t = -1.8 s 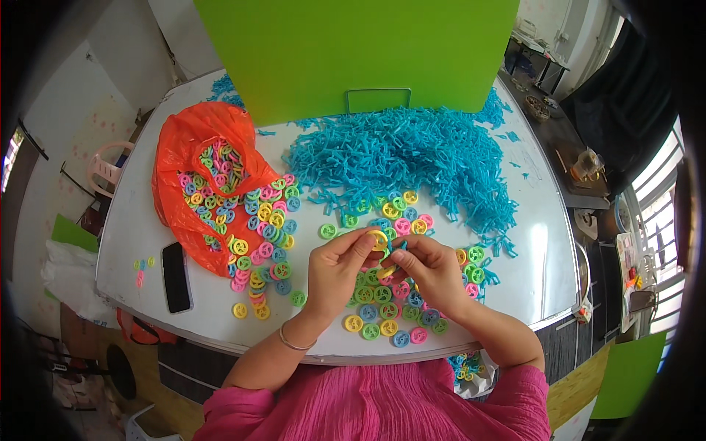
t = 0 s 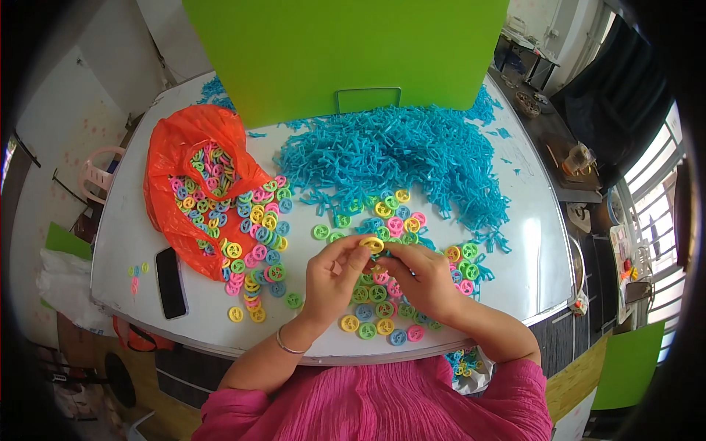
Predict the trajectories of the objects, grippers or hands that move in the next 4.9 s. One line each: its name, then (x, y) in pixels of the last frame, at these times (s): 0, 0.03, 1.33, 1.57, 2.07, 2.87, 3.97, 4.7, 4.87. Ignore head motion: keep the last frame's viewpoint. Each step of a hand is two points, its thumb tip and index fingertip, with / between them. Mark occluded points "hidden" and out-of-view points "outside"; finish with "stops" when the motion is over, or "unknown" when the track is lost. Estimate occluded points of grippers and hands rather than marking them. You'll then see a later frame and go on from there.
yellow plastic wheel: (373, 245) (372, 246) (372, 250) (374, 253) (374, 259) hidden hidden hidden hidden
pink plastic wheel: hidden hidden hidden hidden hidden (381, 275) (378, 255) (384, 262) (383, 259)
teal plastic toy frame: hidden hidden hidden hidden hidden hidden (404, 235) (405, 257) (404, 260)
left hand: (364, 250)/(373, 239) (363, 249)/(372, 239) (365, 255)/(364, 259) (367, 258)/(368, 260) (362, 258)/(365, 258) (384, 277)/(382, 262) (372, 253)/(374, 249) (379, 261)/(383, 254) (374, 257)/(378, 251)
right hand: (385, 262)/(383, 246) (385, 263)/(383, 247) (385, 261)/(377, 261) (385, 265)/(379, 251) (387, 269)/(384, 242) (487, 363)/(470, 340) (412, 242)/(411, 228) (400, 266)/(392, 244) (395, 271)/(387, 250)

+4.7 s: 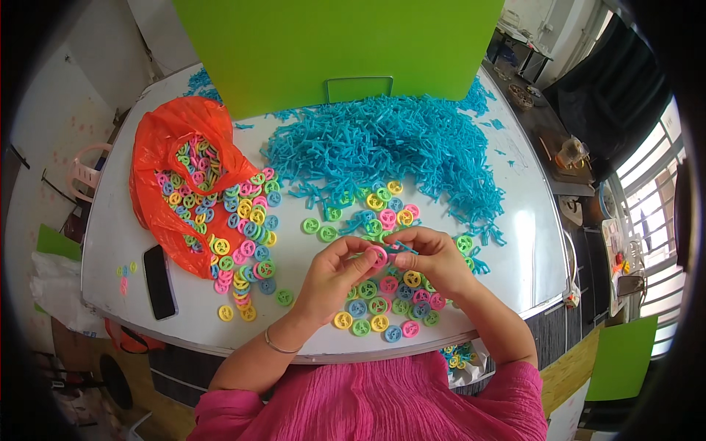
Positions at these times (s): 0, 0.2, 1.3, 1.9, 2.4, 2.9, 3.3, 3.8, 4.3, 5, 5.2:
pink plastic wheel: (376, 257) (374, 254) (372, 255) (377, 259) (365, 247) (419, 280) hidden hidden hidden hidden hidden
teal plastic toy frame: (397, 251) (396, 255) (390, 254) (390, 262) (378, 264) (418, 265) (389, 272) hidden hidden (387, 264) (389, 264)
left hand: (371, 256)/(375, 248) (366, 251)/(370, 245) (365, 256)/(367, 251) (366, 261)/(372, 253) (353, 243)/(361, 240) (387, 279)/(385, 269) (370, 261)/(377, 258) (368, 262)/(370, 263) (374, 266)/(373, 268) (369, 259)/(379, 259) (372, 264)/(381, 267)
right hand: (393, 260)/(384, 238) (388, 266)/(379, 244) (386, 263)/(380, 254) (388, 272)/(386, 247) (413, 268)/(397, 254) (412, 262)/(402, 245) (394, 276)/(384, 266) (391, 271)/(386, 261) (394, 267)/(390, 261) (398, 267)/(392, 257) (397, 274)/(390, 262)

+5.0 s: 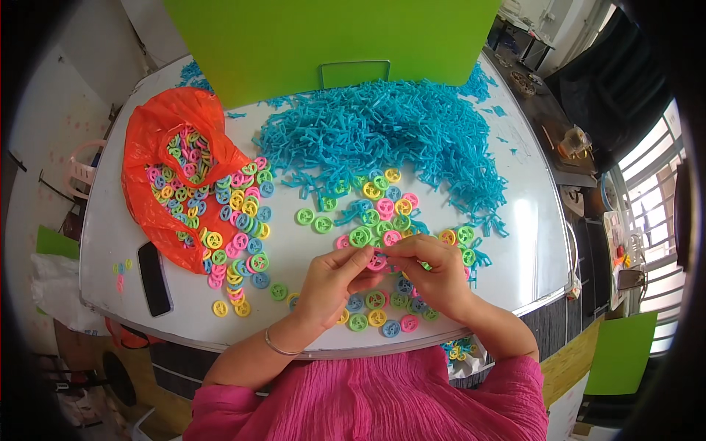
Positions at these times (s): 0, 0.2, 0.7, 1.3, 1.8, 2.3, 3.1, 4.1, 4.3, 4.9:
blue plastic wheel: hidden hidden hidden hidden hidden hidden (320, 281) (372, 249) (372, 249) (363, 251)
teal plastic toy frame: hidden hidden hidden hidden hidden hidden hidden (433, 204) (427, 202) (377, 253)
left hand: (366, 251)/(377, 251) (369, 257)/(379, 259) (367, 249)/(378, 244) (368, 256)/(377, 251) (371, 261)/(380, 244) (366, 249)/(374, 231) (323, 298)/(314, 275) (378, 260)/(378, 242) (371, 250)/(373, 240) (352, 240)/(365, 250)
right hand: (397, 260)/(390, 250) (396, 267)/(388, 254) (391, 267)/(384, 251) (396, 265)/(390, 257) (401, 260)/(402, 249) (401, 263)/(403, 248) (470, 253)/(465, 239) (437, 215)/(437, 188) (433, 213)/(433, 194) (381, 262)/(375, 244)

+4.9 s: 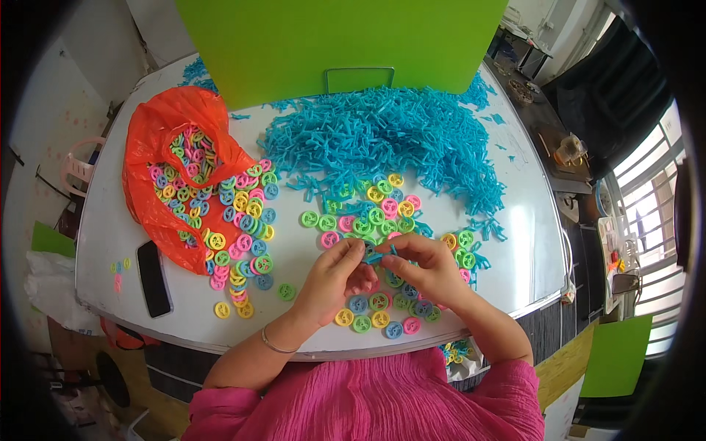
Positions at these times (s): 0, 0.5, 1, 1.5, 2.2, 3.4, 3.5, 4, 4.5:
blue plastic wheel: (367, 252) (368, 254) (373, 265) (377, 267) (365, 249) hidden hidden hidden hidden
teal plastic toy frame: (382, 255) (379, 263) (380, 268) (380, 268) (380, 268) (394, 248) (393, 248) (392, 250) (390, 264)
blue plastic wheel: hidden hidden hidden hidden hidden (357, 236) (359, 231) (374, 250) (374, 257)
left hand: (357, 242)/(369, 252) (360, 247)/(364, 259) (364, 251)/(379, 261) (370, 259)/(375, 277) (370, 257)/(368, 254) (353, 246)/(352, 223) (361, 246)/(357, 222) (365, 250)/(372, 238) (361, 254)/(369, 244)
right hand: (386, 264)/(379, 247) (385, 269)/(385, 260) (383, 271)/(382, 264) (387, 262)/(388, 262) (398, 247)/(384, 239) (391, 260)/(389, 247) (390, 258)/(389, 245) (389, 258)/(386, 250) (385, 270)/(387, 254)

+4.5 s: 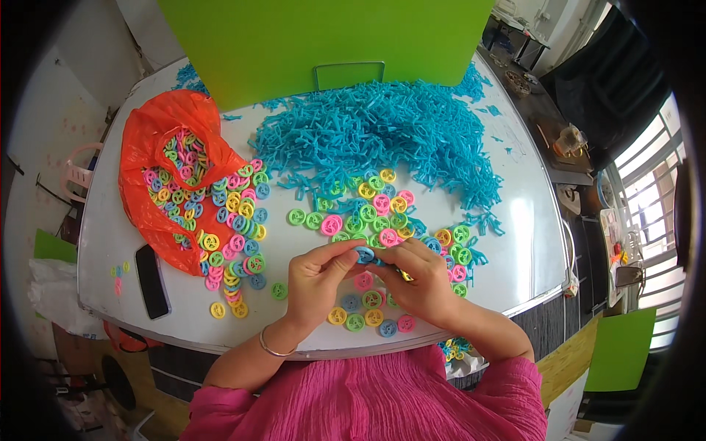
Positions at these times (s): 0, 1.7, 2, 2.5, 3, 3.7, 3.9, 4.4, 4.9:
green plastic wheel: hidden (359, 246) (357, 246) (359, 246) (364, 247) (372, 257) (363, 249) (367, 266) (366, 269)
teal plastic toy frame: hidden (418, 212) (416, 207) (403, 225) (386, 254) (391, 253) (387, 262) (382, 269) (378, 284)
left hand: (351, 252)/(360, 242) (354, 246)/(357, 240) (354, 246)/(358, 241) (355, 244)/(360, 242) (359, 249)/(361, 241) (356, 250)/(366, 248) (350, 246)/(360, 245) (356, 251)/(368, 269) (362, 260)/(361, 276)
right hand: (376, 268)/(377, 252) (406, 236)/(410, 204) (431, 230)/(414, 205) (408, 235)/(403, 199) (382, 247)/(378, 240) (384, 260)/(377, 237) (384, 271)/(374, 235) (381, 283)/(367, 259) (377, 270)/(366, 256)

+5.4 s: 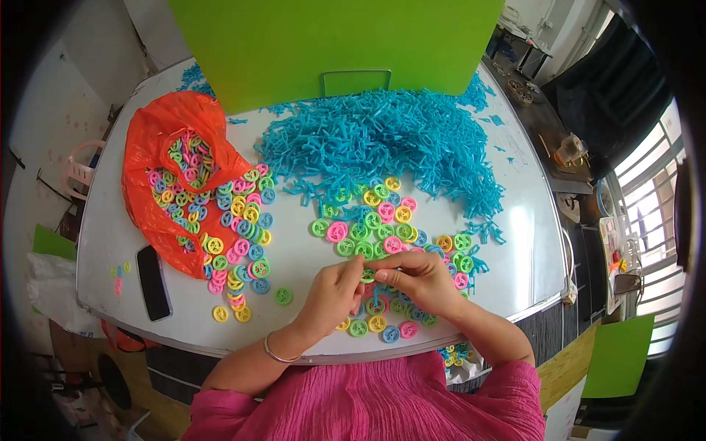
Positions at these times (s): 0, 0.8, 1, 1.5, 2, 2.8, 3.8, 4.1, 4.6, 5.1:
green plastic wheel: (367, 276) (373, 283) (376, 281) (378, 288) (377, 275) (363, 252) (405, 276) (398, 277) hidden hidden
teal plastic toy frame: (378, 292) (386, 292) (389, 293) (394, 295) (399, 296) (382, 277) (407, 248) (404, 248) (392, 256) (380, 266)
green plastic wheel: hidden hidden hidden hidden hidden hidden (332, 263) (337, 253) (363, 256) (369, 261)
left hand: (358, 258)/(362, 289) (365, 265)/(364, 273) (368, 265)/(371, 280) (371, 272)/(370, 289) (362, 263)/(369, 277) (363, 258)/(369, 262) (327, 264)/(324, 239) (339, 263)/(326, 252) (352, 255)/(362, 245) (357, 260)/(366, 248)
right hand: (380, 277)/(371, 267) (388, 278)/(380, 274) (389, 276)/(381, 271) (396, 279)/(386, 278) (393, 275)/(392, 265) (392, 285)/(379, 256) (407, 259)/(399, 233) (403, 255)/(392, 246) (391, 263)/(383, 247) (379, 276)/(377, 252)

